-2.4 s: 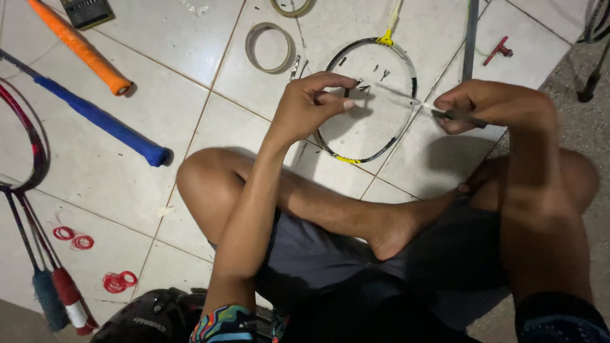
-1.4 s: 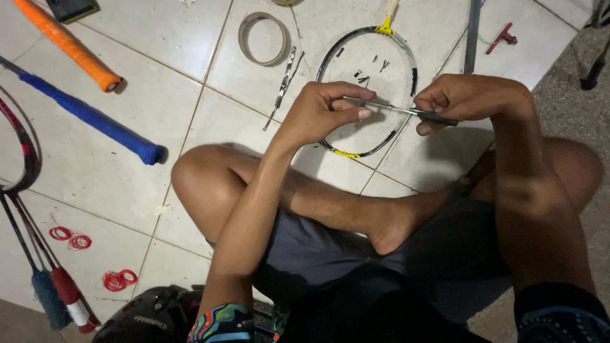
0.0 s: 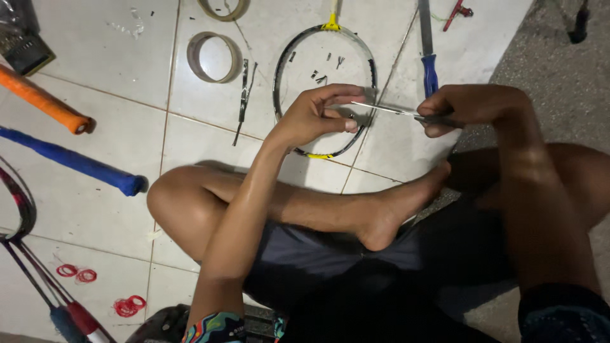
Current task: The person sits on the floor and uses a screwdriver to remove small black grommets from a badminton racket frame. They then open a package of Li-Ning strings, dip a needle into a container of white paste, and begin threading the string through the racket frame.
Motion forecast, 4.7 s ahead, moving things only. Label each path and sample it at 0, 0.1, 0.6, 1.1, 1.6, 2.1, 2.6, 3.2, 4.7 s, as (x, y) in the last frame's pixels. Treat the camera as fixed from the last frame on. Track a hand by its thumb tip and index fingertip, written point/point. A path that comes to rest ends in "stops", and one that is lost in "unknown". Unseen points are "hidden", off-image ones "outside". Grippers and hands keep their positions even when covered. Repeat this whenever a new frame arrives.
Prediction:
black-handled scissors: (408, 113) (407, 111) (425, 96) (419, 101) (391, 113) (374, 113) (372, 110) (391, 86) (372, 73)
short black strip: (354, 116) (354, 117) (324, 98) (325, 102) (318, 104) (330, 109) (325, 106) (313, 80) (303, 68)
left hand: (353, 128)/(360, 92) (355, 129)/(361, 95) (329, 109)/(315, 79) (324, 107)/(326, 96) (323, 112)/(326, 96) (334, 120)/(337, 102) (330, 117)/(333, 102) (318, 90)/(316, 59) (302, 77)/(290, 15)
right hand: (424, 136)/(447, 126) (419, 133)/(440, 128) (442, 125)/(461, 116) (443, 127)/(454, 125) (409, 136)/(434, 119) (389, 135)/(409, 114) (391, 133)/(414, 112) (421, 106)/(433, 96) (383, 93)/(405, 84)

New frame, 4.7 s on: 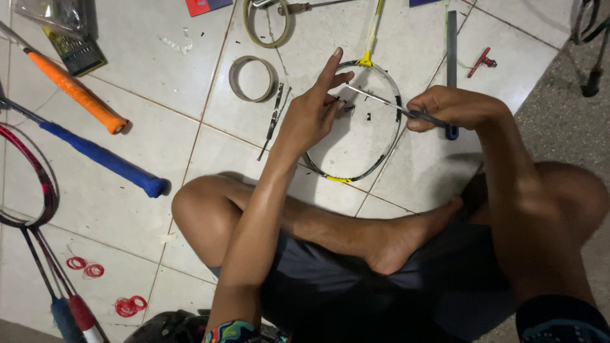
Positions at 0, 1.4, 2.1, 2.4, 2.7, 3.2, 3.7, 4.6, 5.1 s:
black-handled scissors: (400, 109) (425, 106) (443, 82) (431, 93) (449, 90) (427, 98) (387, 94) (443, 142) (402, 161)
long black strip: (275, 111) (275, 111) (275, 111) (280, 107) (274, 112) (325, 182) (352, 205) (335, 218) (345, 215)
left hand: (336, 106)/(336, 53) (327, 112)/(335, 65) (267, 112)/(267, 108) (270, 108)/(276, 116) (269, 100)/(269, 102) (327, 133)/(331, 130) (353, 157)/(360, 147) (347, 167)/(356, 149) (359, 176)/(362, 155)
right hand: (409, 128)/(430, 122) (432, 129)/(454, 128) (432, 122)/(468, 118) (420, 131)/(452, 127) (426, 119)/(456, 121) (381, 149)/(406, 113) (360, 140)/(397, 108) (450, 179)/(456, 165) (417, 190)/(439, 173)

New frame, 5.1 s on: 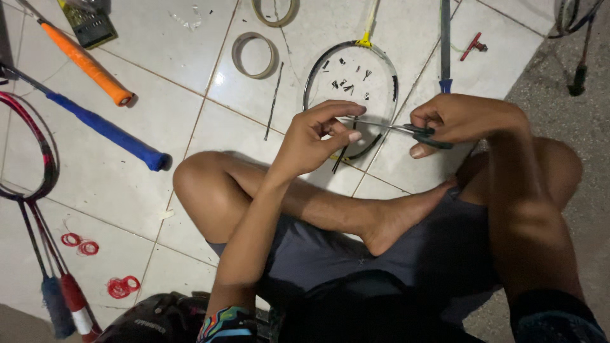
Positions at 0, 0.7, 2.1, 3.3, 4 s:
black-handled scissors: (398, 129) (396, 129) (415, 112) (383, 128) (400, 122)
long black strip: (345, 145) (342, 147) (322, 129) (341, 146) (324, 139)
left hand: (357, 134)/(361, 112) (356, 135)/(359, 113) (333, 117)/(319, 94) (353, 134)/(356, 117) (334, 123)/(333, 98)
right hand: (412, 155)/(433, 139) (411, 154)/(437, 134) (429, 138)/(450, 132) (396, 152)/(420, 132) (415, 145)/(436, 128)

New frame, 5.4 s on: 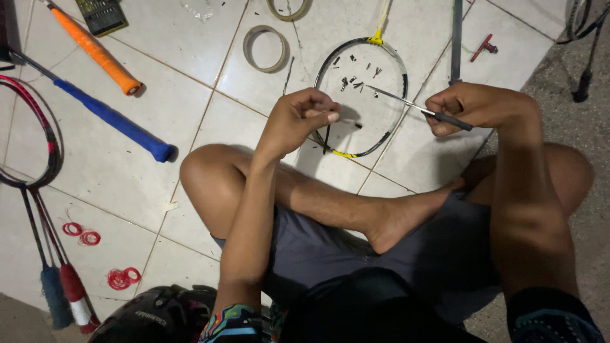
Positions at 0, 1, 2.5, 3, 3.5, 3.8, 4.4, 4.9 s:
black-handled scissors: (419, 108) (402, 125) (393, 120) (407, 112) (425, 108) (437, 113) (429, 133) (426, 131)
long black strip: (328, 131) (342, 131) (336, 139) (323, 127) (325, 121) (346, 111) (387, 134) (392, 134)
left hand: (337, 116)/(331, 111) (349, 122)/(351, 106) (346, 133)/(351, 105) (331, 119)/(320, 99) (329, 110)/(331, 102) (351, 112)/(351, 89) (396, 128)/(401, 111) (403, 131)/(409, 117)
right hand: (435, 132)/(452, 126) (417, 147)/(437, 133) (406, 139)/(424, 128) (418, 133)/(439, 124) (437, 134)/(463, 122) (453, 141)/(471, 134) (443, 160)/(470, 145) (441, 158)/(468, 142)

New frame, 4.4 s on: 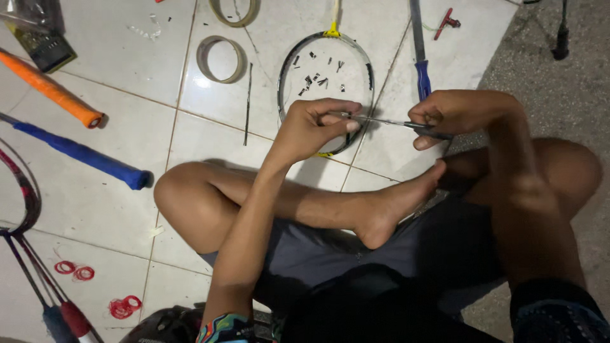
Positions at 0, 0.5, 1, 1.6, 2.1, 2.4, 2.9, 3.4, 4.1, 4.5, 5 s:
black-handled scissors: (396, 123) (394, 121) (420, 116) (421, 112) (429, 106) (428, 108) (422, 117) (398, 125) (420, 110) (412, 105) (425, 95)
long black strip: (349, 133) (355, 132) (356, 125) (361, 125) (349, 119) (346, 115) (349, 114) (364, 125) (356, 107) (364, 107) (339, 93)
left hand: (356, 126)/(359, 107) (364, 128)/(369, 112) (364, 123)/(369, 96) (366, 123)/(367, 79) (354, 114)/(345, 99) (351, 109)/(352, 101) (354, 113)/(354, 102) (369, 129)/(373, 112) (361, 110)/(365, 79) (369, 115)/(375, 79) (343, 95)/(330, 73)
right hand: (413, 148)/(438, 130) (412, 147)/(437, 126) (442, 144)/(456, 135) (431, 135)/(456, 127) (443, 133)/(458, 130) (440, 136)/(465, 122) (434, 141)/(459, 130) (413, 149)/(433, 133) (435, 135)/(460, 123) (424, 128)/(442, 123) (438, 120)/(453, 115)

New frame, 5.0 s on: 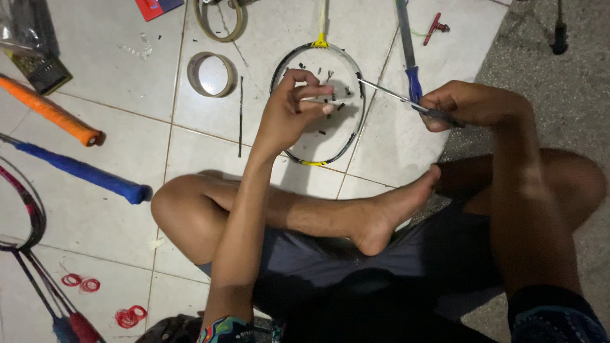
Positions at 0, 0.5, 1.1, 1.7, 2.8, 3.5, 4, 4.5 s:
black-handled scissors: (414, 104) (410, 109) (393, 120) (369, 127) (356, 129) (378, 109) (397, 93) (405, 31)
long black strip: (326, 107) (322, 106) (322, 117) (333, 127) (296, 142) (291, 124) hidden hidden
left hand: (330, 109)/(316, 88) (326, 113)/(326, 100) (326, 121)/(324, 112) (336, 134)/(338, 120) (300, 150)/(288, 96) (285, 142)/(285, 95) (284, 138)/(281, 94) (242, 103)/(237, 86)
right hand: (427, 129)/(443, 123) (420, 126)/(441, 131) (410, 144)/(435, 130) (384, 149)/(408, 130) (370, 147)/(388, 131) (390, 130)/(412, 121) (408, 118)/(431, 111) (397, 62)/(423, 77)

